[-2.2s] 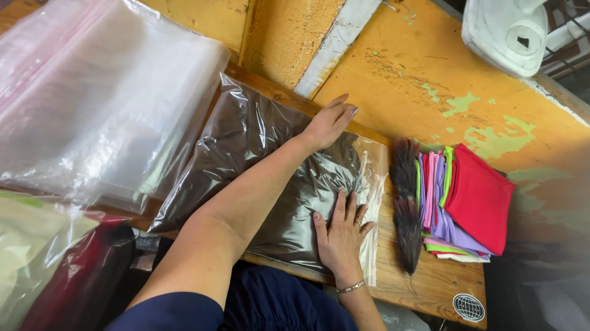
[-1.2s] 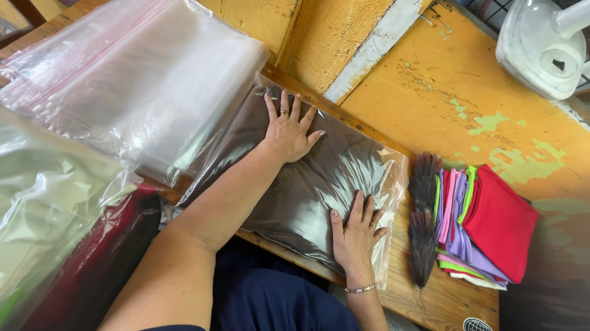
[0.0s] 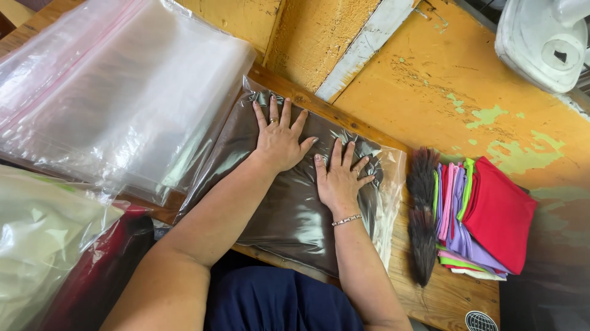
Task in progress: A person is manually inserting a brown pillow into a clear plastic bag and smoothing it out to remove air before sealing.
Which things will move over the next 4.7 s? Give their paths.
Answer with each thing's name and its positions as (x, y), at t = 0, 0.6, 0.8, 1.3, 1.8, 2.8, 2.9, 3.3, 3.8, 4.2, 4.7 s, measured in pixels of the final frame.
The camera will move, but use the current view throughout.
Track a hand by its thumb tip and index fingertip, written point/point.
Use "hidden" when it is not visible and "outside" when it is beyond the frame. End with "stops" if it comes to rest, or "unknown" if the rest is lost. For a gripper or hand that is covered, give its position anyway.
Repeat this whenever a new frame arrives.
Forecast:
clear zip bag with brown pillow: (295, 184) (296, 185) (296, 185) (296, 185) (294, 184) (290, 184) (290, 184) (289, 181) (285, 180) stops
left hand: (317, 139)/(305, 112) (306, 120)/(290, 101) (315, 134)/(298, 105) (318, 143)/(309, 120) (319, 147)/(310, 121) (337, 194)/(342, 146) (364, 199)/(370, 155) (392, 165)/(387, 153) (382, 187)/(379, 163) (387, 194)/(380, 161) (393, 183)/(386, 150)
right hand: (316, 156)/(339, 142) (316, 155)/(337, 140) (315, 154)/(337, 140) (316, 156)/(338, 141) (354, 166)/(373, 159) (352, 169)/(370, 160) (355, 173)/(371, 159) (359, 177)/(373, 162) (393, 177)/(406, 166) (395, 155)/(407, 148) (398, 149)/(398, 146)

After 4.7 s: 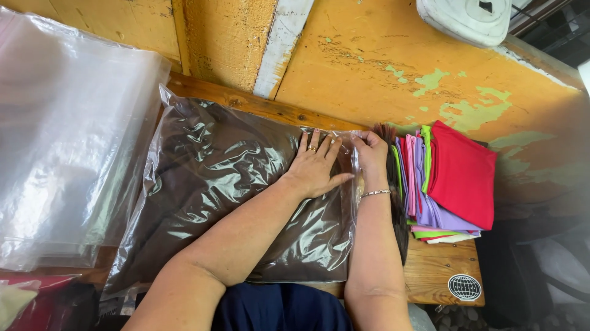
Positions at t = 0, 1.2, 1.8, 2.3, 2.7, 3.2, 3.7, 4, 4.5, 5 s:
left hand: (352, 176)/(339, 141) (339, 146)/(336, 145) (333, 137)/(329, 136) (333, 136)/(325, 139) (336, 135)/(330, 135) (338, 140)/(333, 142) (337, 149)/(333, 146) stops
right hand: (354, 135)/(353, 132) (337, 154)/(341, 147) (347, 165)/(346, 161) (351, 173)/(352, 166) (350, 170)/(353, 164) (340, 162)/(347, 154) (345, 160)/(347, 155) (344, 157)/(348, 150) (344, 157)/(346, 151) (341, 156)/(341, 151)

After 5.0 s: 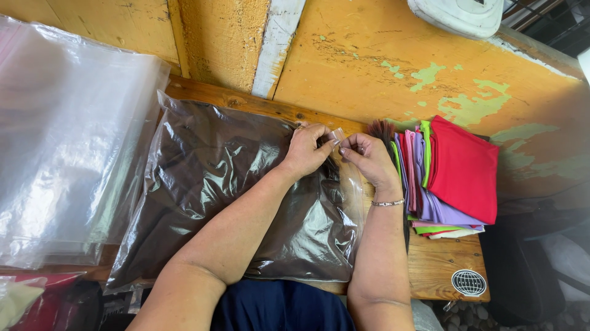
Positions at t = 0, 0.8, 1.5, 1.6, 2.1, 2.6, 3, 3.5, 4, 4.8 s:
left hand: (334, 144)/(333, 143) (335, 141)/(335, 140) (337, 146)/(333, 139) (335, 143)/(329, 137) (335, 148)/(331, 135) (333, 148)/(329, 124) (337, 154)/(336, 134) (338, 153)/(339, 148) (338, 148)/(335, 145) (342, 160)/(340, 158)
right hand: (339, 151)/(339, 146) (336, 145)/(333, 141) (338, 156)/(340, 153) (337, 163)/(341, 153) (342, 165)/(343, 154) (340, 160)/(340, 154) (342, 160)/(343, 150) (344, 163)/(345, 156) (352, 184)/(355, 178) (351, 186)/(351, 180)

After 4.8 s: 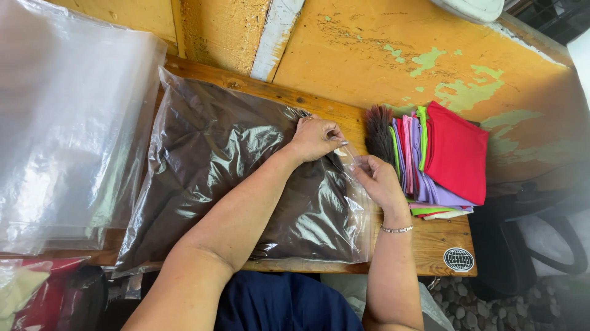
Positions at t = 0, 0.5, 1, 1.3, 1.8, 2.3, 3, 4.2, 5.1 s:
right hand: (353, 168)/(352, 163) (352, 161)/(349, 163) (349, 155)/(348, 153) (347, 153)/(345, 151) (345, 151)/(345, 149) (343, 153)/(345, 146) (348, 154)/(347, 148) (360, 192)/(357, 190) (359, 192)/(361, 195)

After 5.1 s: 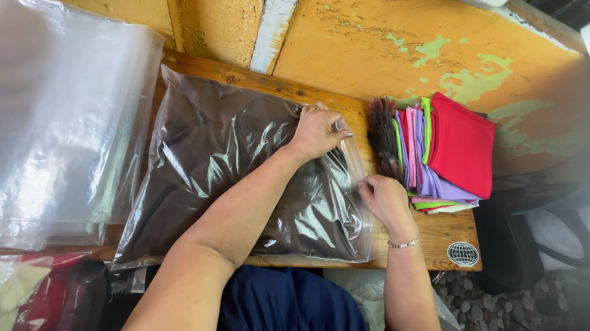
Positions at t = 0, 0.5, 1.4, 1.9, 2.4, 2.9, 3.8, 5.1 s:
left hand: (348, 135)/(344, 132) (348, 127)/(344, 124) (348, 125)/(347, 112) (367, 170)/(358, 165) (353, 182)/(356, 169) (353, 177)/(360, 170) (355, 160)/(361, 150) (342, 169)/(356, 140)
right hand: (361, 187)/(363, 189) (360, 220)/(361, 223) (365, 210)/(364, 218) (366, 219)/(362, 230) (360, 217)/(357, 223) (361, 251)/(366, 269) (368, 195)/(367, 179) (362, 185)/(359, 168)

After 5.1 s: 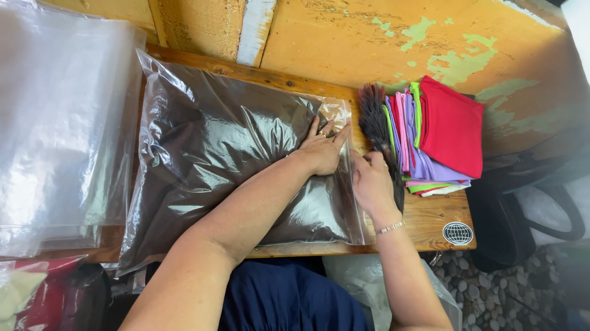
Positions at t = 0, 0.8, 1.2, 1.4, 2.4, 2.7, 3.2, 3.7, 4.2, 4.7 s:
dark feather duster: (383, 145) (383, 145) (382, 142) (331, 163) (383, 147) stops
left hand: (336, 156)/(347, 127) (341, 160)/(347, 129) (360, 132)/(356, 108) (363, 129)/(362, 102) (324, 138)/(320, 132) (324, 129)/(324, 130) (325, 130)/(324, 131) (330, 129)/(325, 131) stops
right hand: (356, 171)/(353, 154) (371, 202)/(373, 195) (383, 188)/(386, 182) (348, 208)/(351, 182) (360, 179)/(365, 180) (349, 157)/(345, 156) (350, 155)/(348, 156) (349, 138)/(347, 140) (351, 133)/(348, 135) (349, 133)/(348, 134)

